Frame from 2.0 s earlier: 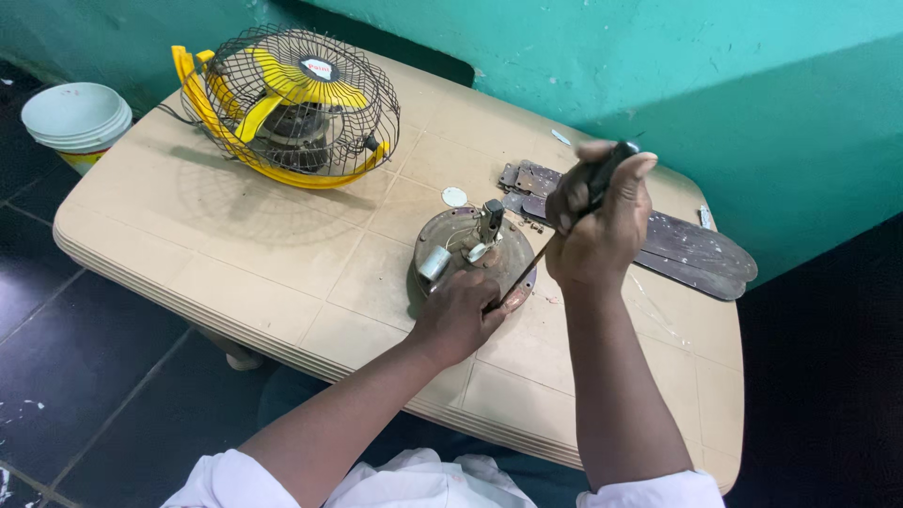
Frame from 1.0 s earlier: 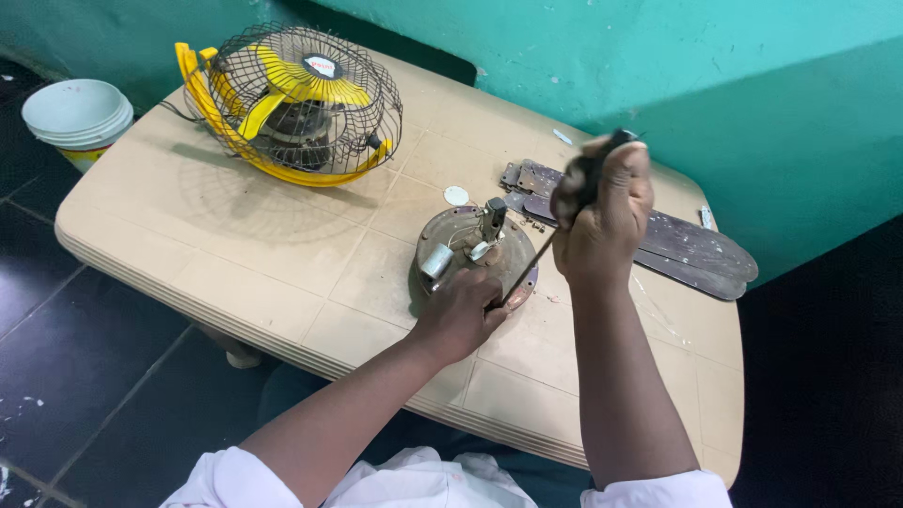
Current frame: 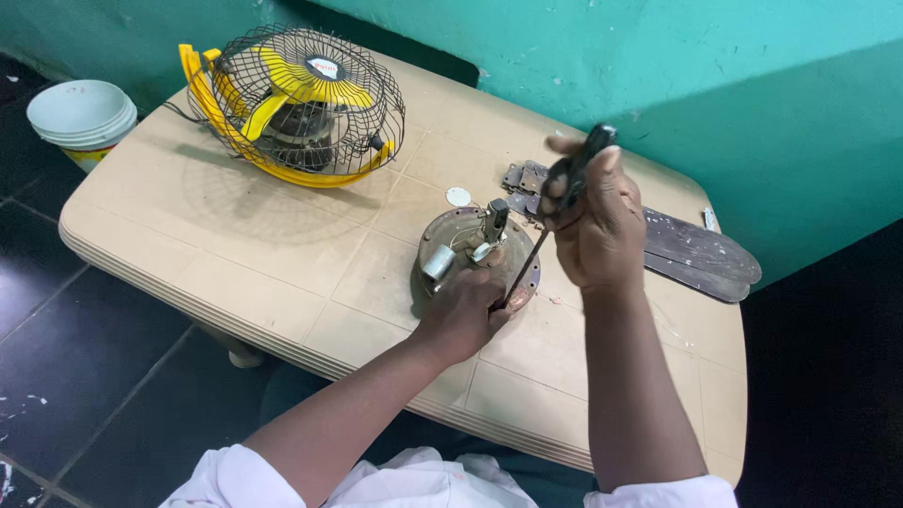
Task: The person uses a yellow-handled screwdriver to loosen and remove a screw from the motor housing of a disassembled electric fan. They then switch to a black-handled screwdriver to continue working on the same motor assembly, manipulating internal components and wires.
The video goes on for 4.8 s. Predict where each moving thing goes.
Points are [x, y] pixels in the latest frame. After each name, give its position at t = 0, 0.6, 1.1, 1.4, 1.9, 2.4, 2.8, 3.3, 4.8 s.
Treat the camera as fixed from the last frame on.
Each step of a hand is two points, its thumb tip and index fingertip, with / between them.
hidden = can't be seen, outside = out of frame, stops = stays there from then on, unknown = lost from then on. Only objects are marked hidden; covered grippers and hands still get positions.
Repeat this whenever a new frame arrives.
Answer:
black-handled screwdriver: [559, 209] [574, 220] [573, 238] [569, 216] [643, 246] [651, 236] [642, 237] [609, 243] [590, 221]
left hand: [508, 315]/[497, 305] [508, 314]/[499, 301] [506, 314]/[499, 301] [506, 315]/[497, 307] [460, 322]/[466, 305] [478, 319]/[447, 255] [443, 259]/[439, 219] [521, 320]/[512, 303] [523, 310]/[513, 306]
right hand: [621, 157]/[562, 159] [622, 164]/[571, 182] [661, 191]/[577, 244] [611, 176]/[568, 198] [707, 220]/[653, 223] [698, 219]/[647, 219] [690, 218]/[642, 218] [650, 238]/[600, 232] [619, 203]/[588, 199]

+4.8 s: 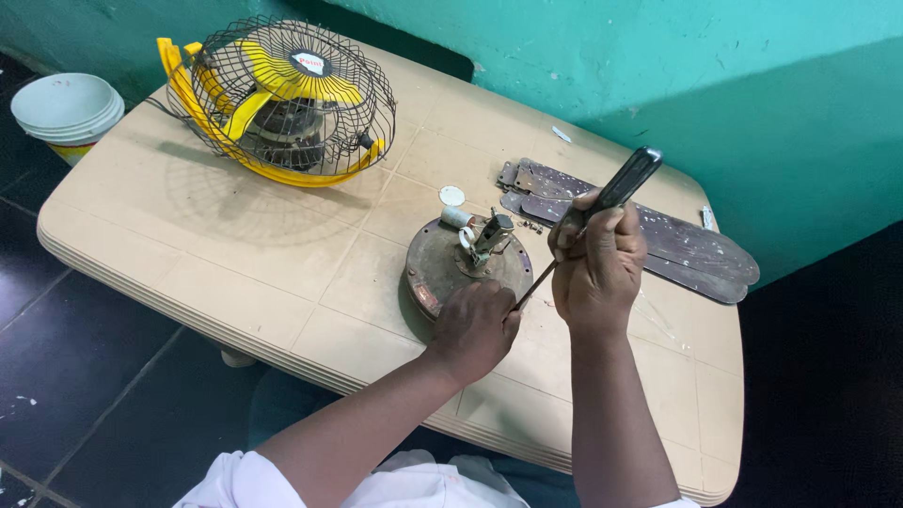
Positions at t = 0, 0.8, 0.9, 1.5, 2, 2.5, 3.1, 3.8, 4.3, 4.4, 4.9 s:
black-handled screwdriver: [587, 229] [581, 224] [593, 235] [580, 225] [595, 238] [602, 242] [608, 238] [593, 229] [589, 231] [591, 231] [619, 242]
right hand: [617, 210]/[585, 206] [632, 199]/[583, 191] [646, 209]/[583, 212] [641, 186]/[571, 193] [663, 218]/[595, 225] [669, 211]/[600, 250] [672, 216]/[608, 212] [639, 205]/[601, 202] [646, 209]/[588, 210] [650, 207]/[590, 207] [686, 220]/[618, 217]

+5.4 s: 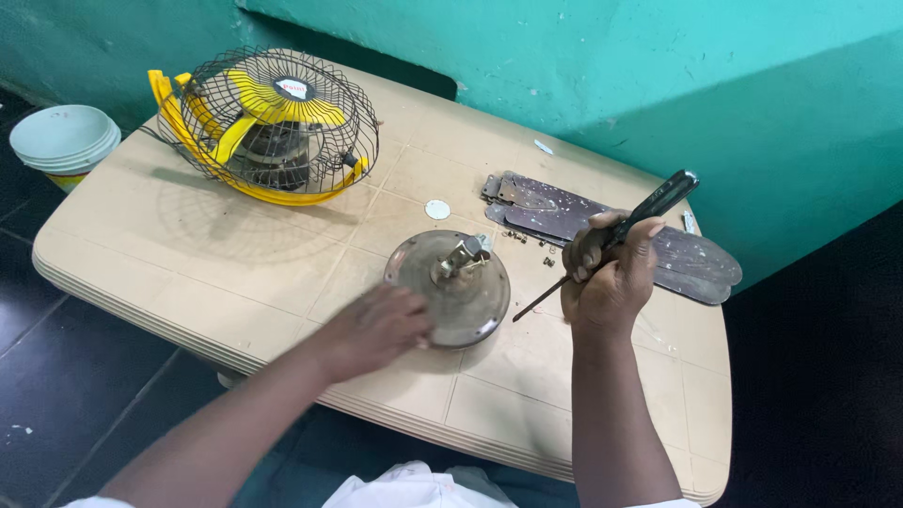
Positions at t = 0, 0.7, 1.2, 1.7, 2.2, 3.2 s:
black-handled screwdriver: [604, 247] [582, 248] [592, 256] [577, 249] [539, 236] [540, 230]
left hand: [419, 344]/[426, 329] [479, 341]/[474, 314] [500, 333]/[489, 319] [497, 326]/[486, 321] stops
right hand: [664, 226]/[599, 226] [633, 236]/[568, 235] [650, 252]/[590, 248] [616, 237]/[565, 239] [577, 211]/[521, 222] [575, 210]/[528, 210]

